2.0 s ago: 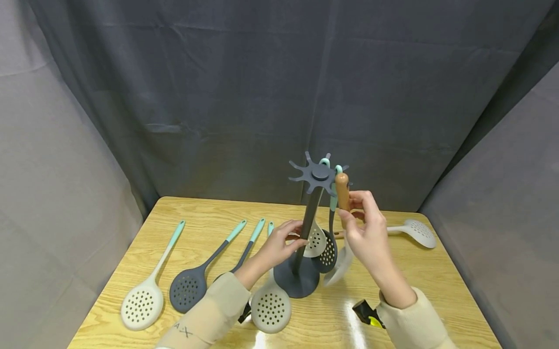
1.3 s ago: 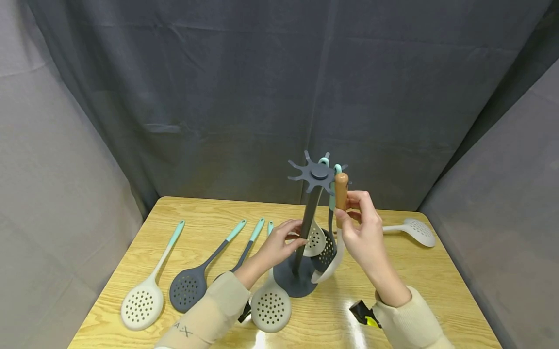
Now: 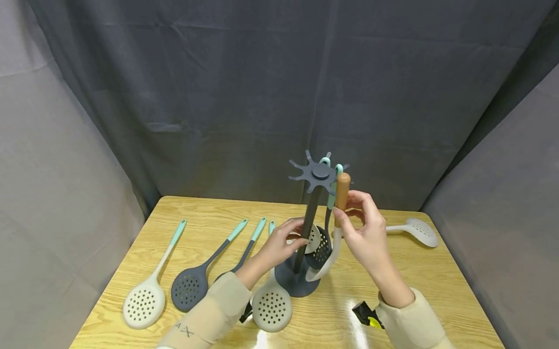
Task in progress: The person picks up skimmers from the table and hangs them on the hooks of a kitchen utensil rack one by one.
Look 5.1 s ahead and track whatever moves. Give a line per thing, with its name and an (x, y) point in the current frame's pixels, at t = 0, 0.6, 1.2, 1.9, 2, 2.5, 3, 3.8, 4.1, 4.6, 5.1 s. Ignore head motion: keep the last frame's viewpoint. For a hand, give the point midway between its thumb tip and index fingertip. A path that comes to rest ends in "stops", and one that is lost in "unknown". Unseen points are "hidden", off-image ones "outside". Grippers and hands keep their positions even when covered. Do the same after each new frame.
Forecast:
right hand: (346, 202) (363, 190) (358, 200) (355, 222) (354, 224) (354, 229) (353, 231) (352, 241) (354, 244) (354, 244) (352, 233)

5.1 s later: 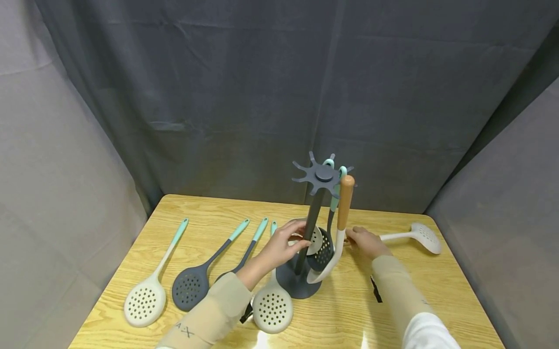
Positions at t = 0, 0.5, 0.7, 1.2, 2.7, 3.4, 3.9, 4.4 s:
white skimmer with wooden handle: (392, 237) (390, 232) (389, 231) (415, 245) (377, 241) (356, 250) (347, 256) (337, 255)
right hand: (355, 236) (347, 228) (348, 224) (356, 212) (373, 196) (356, 208) (342, 210) (338, 207)

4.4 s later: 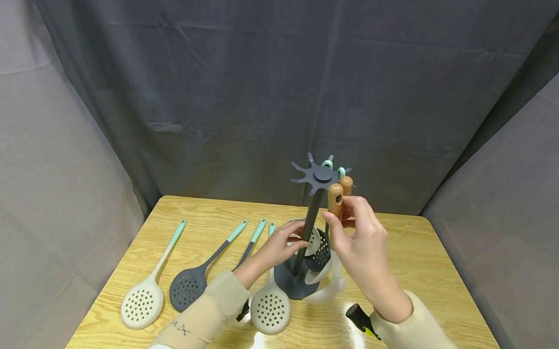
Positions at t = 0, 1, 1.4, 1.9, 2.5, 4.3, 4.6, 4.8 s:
white skimmer with wooden handle: (335, 255) (322, 251) stops
right hand: (337, 208) (332, 207) (332, 208) (333, 207) (362, 211) unknown

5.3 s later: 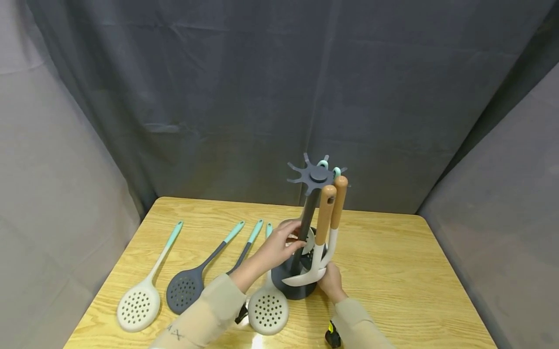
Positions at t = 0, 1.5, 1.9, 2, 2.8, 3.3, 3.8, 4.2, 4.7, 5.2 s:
cream skimmer with mint handle: (268, 277) (268, 277) (268, 277) (268, 277) (269, 277) (266, 277) (266, 270) (261, 255) (259, 222) (265, 200)
left hand: (316, 233) (274, 245) (277, 252) (278, 253) (279, 256) (277, 257) (278, 245) (277, 226) (274, 201) (279, 187)

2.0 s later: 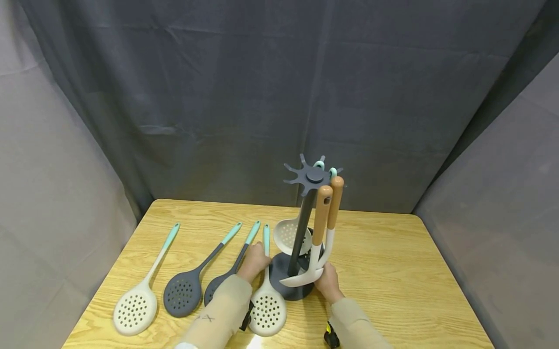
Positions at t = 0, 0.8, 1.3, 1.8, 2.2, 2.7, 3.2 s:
cream skimmer with mint handle: (266, 277) (267, 277) (264, 278) (264, 271) (259, 255) (256, 223) (262, 201)
left hand: (275, 254) (276, 256) (275, 258) (276, 246) (274, 227) (271, 202) (276, 188)

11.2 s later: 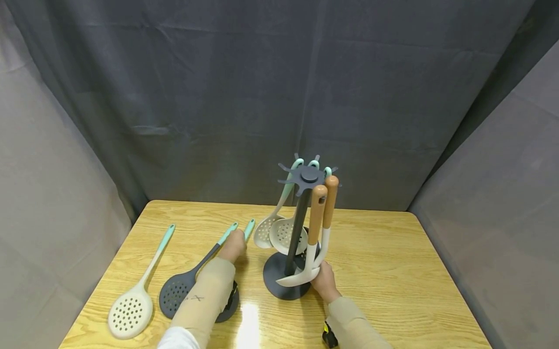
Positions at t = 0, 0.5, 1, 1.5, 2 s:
dark gray skimmer with mint handle: hidden (230, 259) (231, 254) (231, 246) (233, 235)

